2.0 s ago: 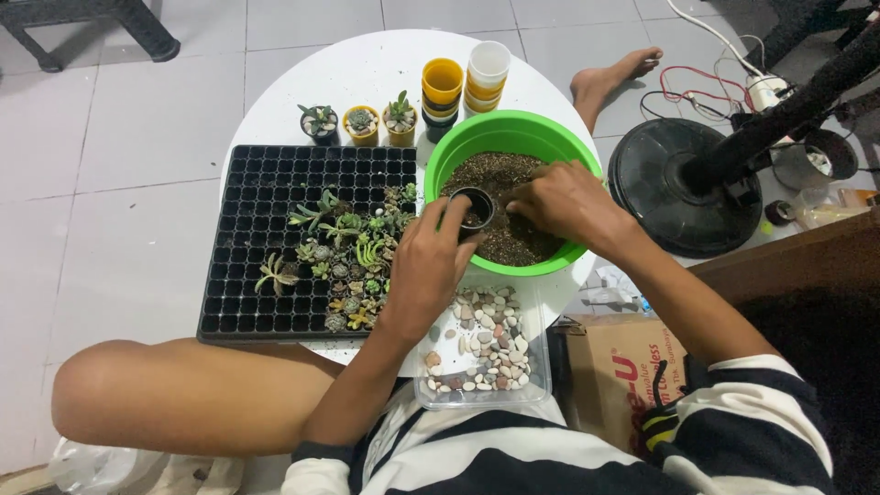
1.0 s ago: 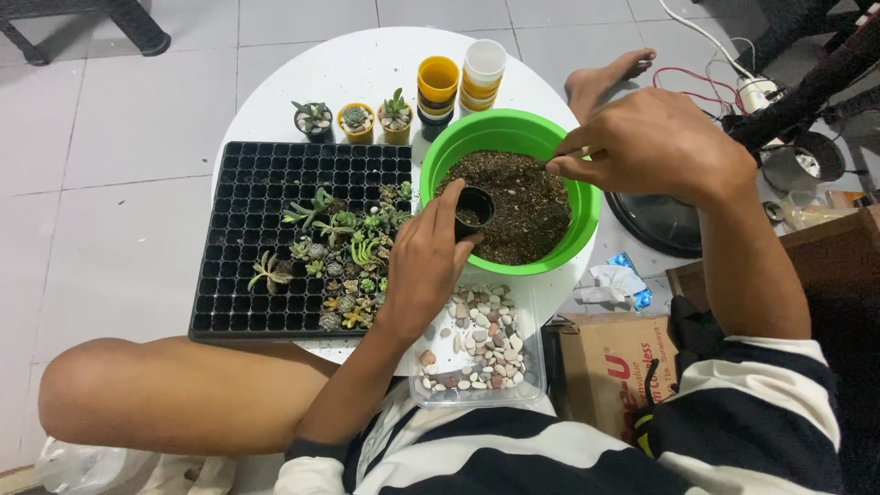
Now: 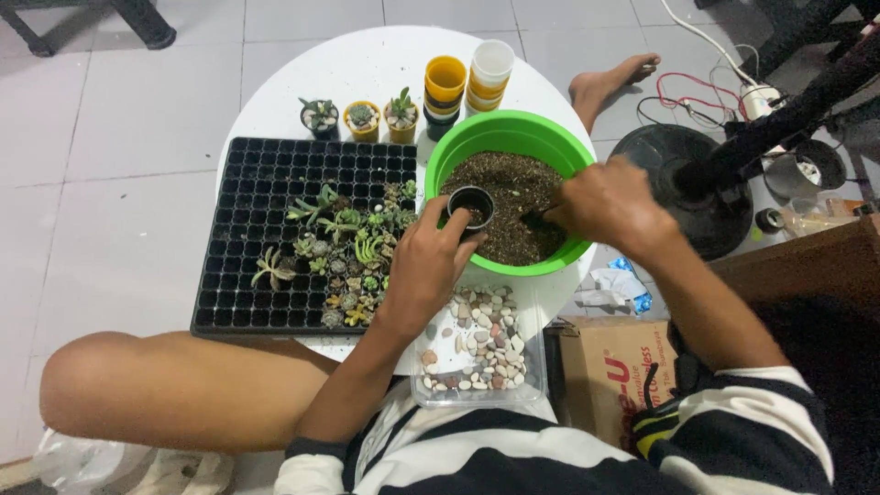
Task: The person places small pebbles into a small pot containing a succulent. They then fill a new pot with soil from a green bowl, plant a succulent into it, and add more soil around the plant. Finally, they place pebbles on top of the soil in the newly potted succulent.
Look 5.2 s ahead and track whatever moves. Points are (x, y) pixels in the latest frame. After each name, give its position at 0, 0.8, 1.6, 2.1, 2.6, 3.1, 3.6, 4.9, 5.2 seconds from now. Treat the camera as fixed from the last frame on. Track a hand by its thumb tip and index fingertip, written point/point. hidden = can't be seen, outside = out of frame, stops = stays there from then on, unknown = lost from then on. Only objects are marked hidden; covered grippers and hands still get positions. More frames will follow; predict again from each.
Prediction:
mini trowel with wooden handle: (550, 217) (566, 181) (555, 175) (515, 216) (552, 178) (505, 184) (552, 200) (554, 169) (515, 183)
left hand: (481, 239)/(466, 223) (478, 240)/(456, 190) (477, 240)/(460, 200) (485, 235)/(458, 221) (482, 238)/(461, 203) (477, 242)/(460, 195) (466, 231)/(482, 208) (478, 244)/(456, 180) (482, 244)/(453, 178)
right hand: (554, 214)/(578, 211) (581, 193)/(579, 175) (569, 171)/(587, 165) (509, 223)/(507, 218) (566, 190)/(563, 179) (526, 172)/(557, 180) (564, 206)/(574, 197) (559, 174)/(564, 163) (525, 182)/(542, 166)

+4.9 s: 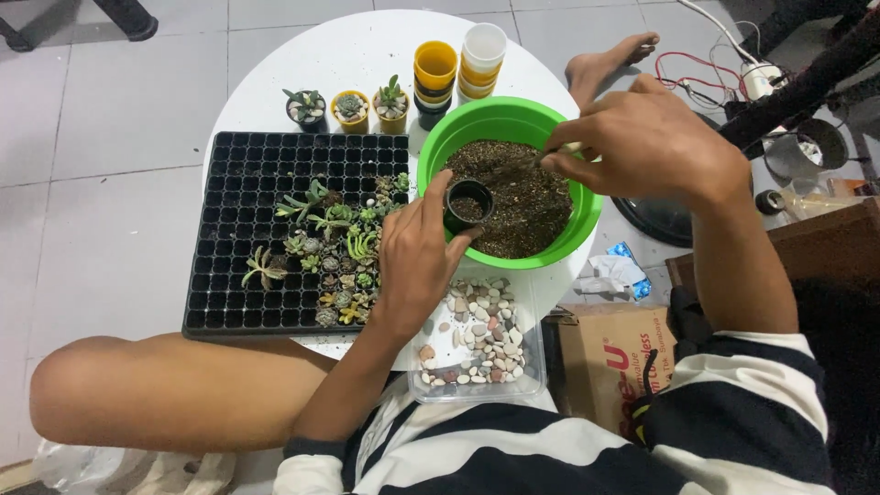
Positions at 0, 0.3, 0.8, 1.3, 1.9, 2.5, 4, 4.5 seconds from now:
small black plastic pot: (467, 205) (465, 203) (469, 204) (471, 207) (470, 210) (475, 207) (319, 254) (308, 254)
mini trowel with wooden handle: (547, 158) (507, 174) (530, 218) (525, 199) (509, 184) (558, 183) (482, 199) (482, 199)
left hand: (471, 237)/(447, 171) (476, 236)/(444, 170) (481, 231)/(459, 208) (484, 234)/(453, 211) (479, 239)/(453, 203) (476, 238)/(461, 194) (343, 275)/(320, 227) (326, 274)/(303, 226)
right hand: (553, 163)/(559, 151) (519, 173)/(535, 155) (528, 217)/(530, 212) (538, 198)/(529, 193) (535, 177)/(547, 180) (577, 192)/(582, 181) (334, 182)/(332, 195) (370, 208)/(368, 207)

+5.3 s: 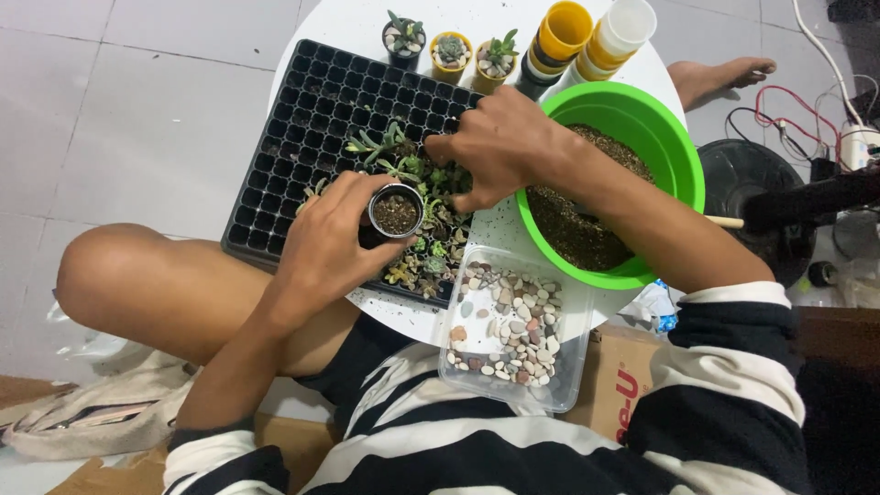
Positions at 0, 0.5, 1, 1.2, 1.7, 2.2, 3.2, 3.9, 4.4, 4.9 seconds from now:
small black plastic pot: (393, 213) (396, 215) (403, 217) (404, 212) (418, 211) (419, 214) (419, 216) (426, 227) (433, 233) (439, 223)
small green rosette succulent: hidden (456, 173) (458, 169) (454, 161) (427, 184) (423, 210) (423, 215) (429, 224) (437, 227) (440, 223)
left hand: (407, 242)/(392, 184) (406, 244)/(396, 184) (413, 243)/(403, 185) (418, 240)/(403, 182) (436, 244)/(414, 183) (441, 244)/(419, 189) (442, 241)/(421, 182) (440, 247)/(423, 204) (442, 252)/(441, 216) (448, 260)/(439, 211)
right hand: (456, 198)/(449, 149) (474, 197)/(444, 153) (483, 175)/(446, 146) (468, 171)/(443, 138) (443, 192)/(424, 165) (433, 223)/(416, 197) (429, 223)/(420, 215) (436, 211)/(427, 211) (444, 211)/(435, 209) (473, 161)/(456, 157)

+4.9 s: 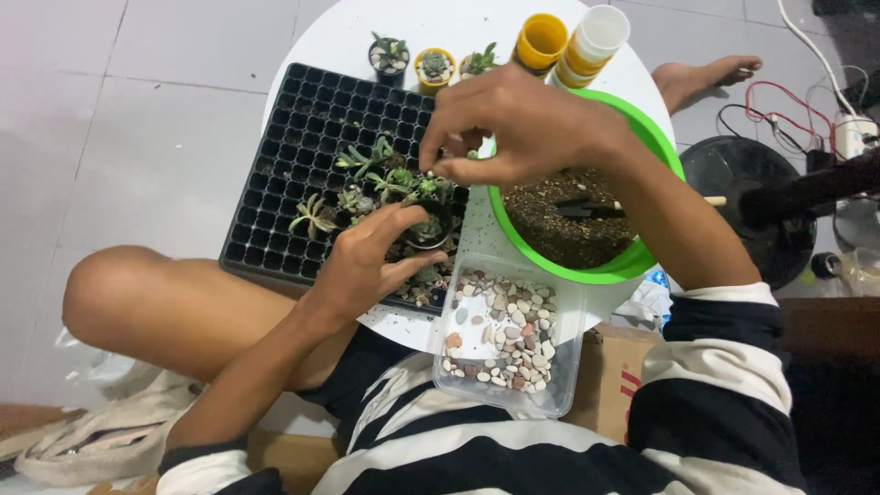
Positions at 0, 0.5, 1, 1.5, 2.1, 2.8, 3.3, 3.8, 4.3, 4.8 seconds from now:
small black plastic pot: (426, 228) (511, 202) (557, 186) (542, 184) (541, 185) (545, 188) (545, 190) (548, 185) (546, 184) (545, 192)
mini trowel with wooden handle: (609, 209) (626, 213) (619, 202) (594, 164) (636, 168) (635, 175) (635, 181) (663, 176) (612, 208) (740, 180)
small green rosette succulent: (428, 228) (513, 204) (557, 186) (542, 184) (542, 187) stops
left hand: (438, 263)/(425, 216) (515, 237)/(519, 186) (556, 213)/(557, 171) (531, 214)/(541, 170) (534, 215)/(538, 174) (543, 211)/(547, 167) (537, 211)/(552, 169) (544, 209)/(551, 164) (542, 213)/(544, 150) (530, 209)/(548, 152)
right hand: (452, 166)/(435, 163) (651, 210)/(648, 176) (645, 202)/(638, 193) (606, 161)/(605, 162) (645, 165)/(636, 163) (667, 172)/(656, 167) (660, 185)/(663, 172) (684, 175)/(693, 164) (586, 186)/(589, 164) (563, 205)/(566, 170)

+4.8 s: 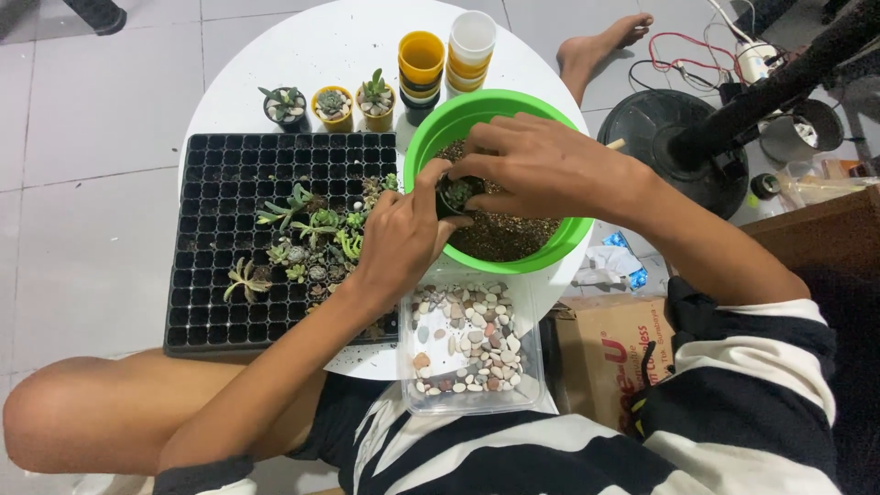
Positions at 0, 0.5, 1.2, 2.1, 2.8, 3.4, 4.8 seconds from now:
mini trowel with wooden handle: (613, 146) (616, 145) (534, 197) (508, 172) (536, 163) (501, 157) (549, 185)
small green rosette succulent: (459, 194) (465, 194) (464, 188) (460, 197) (468, 206) (468, 207) (463, 214)
left hand: (453, 214)/(447, 159) (459, 217)/(461, 170) (455, 216)/(456, 178) (458, 220)/(451, 179) (463, 232)/(460, 190) (462, 235)/(454, 185) (488, 234)/(465, 177)
right hand: (474, 205)/(468, 172) (481, 203)/(478, 169) (552, 203)/(550, 191) (529, 173)/(512, 157) (569, 163)/(548, 147) (547, 146)/(507, 129) (583, 188)/(558, 171)

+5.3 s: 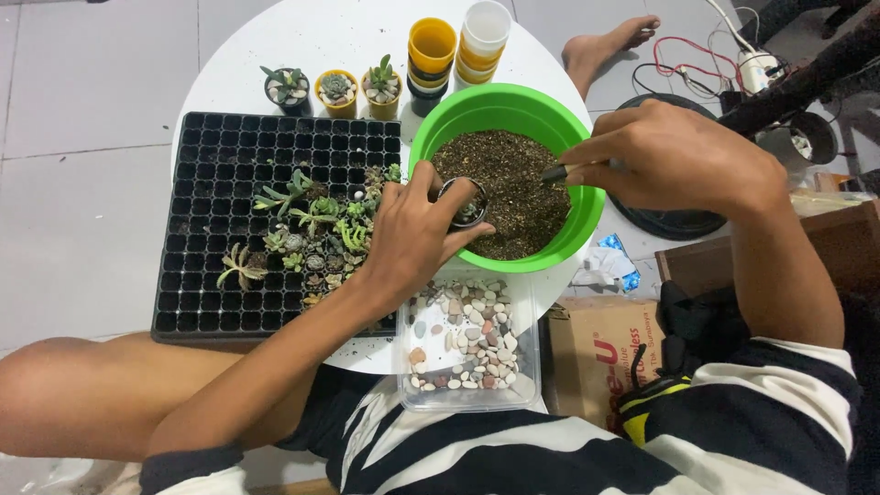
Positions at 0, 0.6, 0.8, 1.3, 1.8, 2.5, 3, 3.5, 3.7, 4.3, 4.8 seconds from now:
small black plastic pot: (463, 203) (465, 209) (468, 214) (467, 211) (468, 211) (470, 205) (474, 203) (472, 211) (473, 212) (474, 213) (482, 208)
mini trowel with wooden handle: (555, 175) (532, 193) (525, 201) (528, 205) (511, 213) (555, 181) (514, 188) (622, 151) (623, 151) (624, 152) (547, 182)
left hand: (490, 227)/(469, 195) (474, 225)/(460, 192) (472, 224)/(460, 190) (471, 227)/(460, 189) (488, 229)/(462, 186) (476, 225)/(456, 168) (475, 228)/(460, 171) (472, 236)/(465, 176) (473, 235)/(466, 177) (474, 236)/(467, 179) (488, 234)/(472, 179)
right hand: (589, 179)/(573, 160) (589, 192)/(574, 188) (582, 202)/(579, 206) (578, 191)/(600, 199) (574, 208)/(567, 207) (589, 172)/(596, 168) (528, 186)/(521, 178) (493, 196)/(484, 198) (491, 190)/(485, 197) (484, 191)/(489, 193) (537, 205)/(530, 202)

